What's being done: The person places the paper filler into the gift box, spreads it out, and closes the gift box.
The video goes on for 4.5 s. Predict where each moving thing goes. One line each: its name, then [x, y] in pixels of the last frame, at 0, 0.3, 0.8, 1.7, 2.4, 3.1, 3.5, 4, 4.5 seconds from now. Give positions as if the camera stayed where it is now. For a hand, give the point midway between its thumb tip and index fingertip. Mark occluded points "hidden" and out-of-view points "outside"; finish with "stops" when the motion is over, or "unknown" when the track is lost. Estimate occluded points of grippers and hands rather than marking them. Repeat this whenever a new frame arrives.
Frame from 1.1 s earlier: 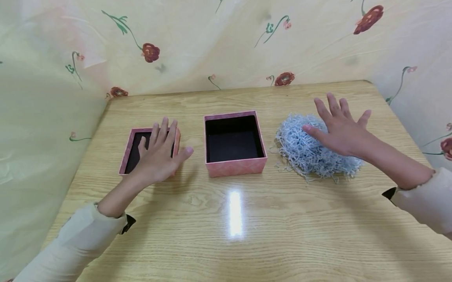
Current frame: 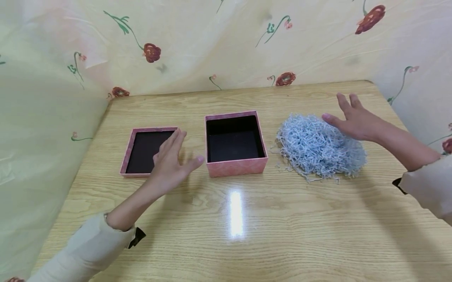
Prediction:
light blue shredded paper filler: [320, 147] [320, 147] [320, 147] [320, 147] [319, 149] [319, 149] [321, 147] [332, 132] [338, 120]
left hand: [202, 143] [205, 145] [215, 151] [222, 151] stops
right hand: [340, 104] [338, 107] [332, 115] [324, 134] [321, 143] [322, 141] [326, 136] [341, 119] [349, 105]

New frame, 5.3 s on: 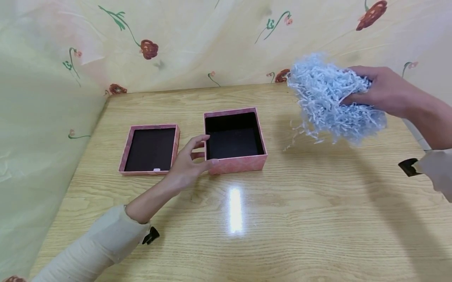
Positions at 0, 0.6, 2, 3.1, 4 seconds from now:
light blue shredded paper filler: [333, 102] hidden [256, 121] [236, 136] [228, 141]

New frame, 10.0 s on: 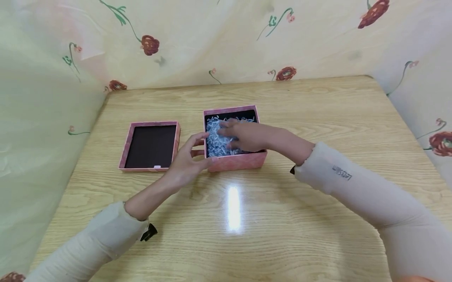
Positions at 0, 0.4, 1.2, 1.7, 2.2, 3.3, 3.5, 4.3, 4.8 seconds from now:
left hand: [219, 146] [219, 146] [218, 147] [195, 141] [169, 127] [123, 125] [124, 128] [133, 134] [135, 134]
right hand: [228, 139] [235, 120] [239, 109] [223, 110] [209, 112] [173, 130] [174, 134] [171, 145] [167, 146]

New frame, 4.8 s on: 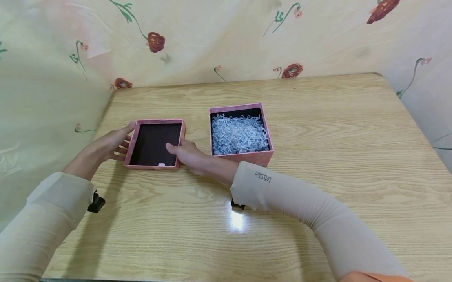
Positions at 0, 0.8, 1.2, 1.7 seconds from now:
pink gift box lid with bow: [155, 144] [147, 130] [147, 121] [161, 110]
left hand: [140, 132] [130, 113] [129, 104] [141, 98]
right hand: [173, 144] [163, 132] [166, 123] [191, 109]

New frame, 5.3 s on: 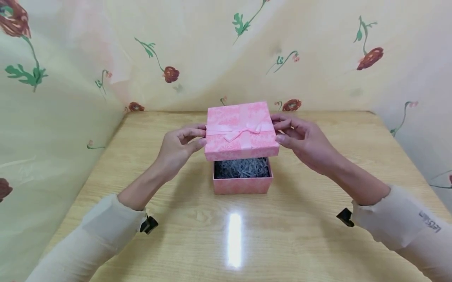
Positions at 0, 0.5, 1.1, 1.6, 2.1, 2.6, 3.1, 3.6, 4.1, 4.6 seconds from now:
pink gift box lid with bow: [241, 130] [241, 133] [240, 135] [240, 135] [240, 135] [240, 137] [240, 142] [241, 148] [241, 151] [241, 156]
right hand: [281, 136] [281, 138] [281, 140] [281, 140] [280, 142] [280, 143] [281, 148] [280, 152] [280, 158] [280, 164]

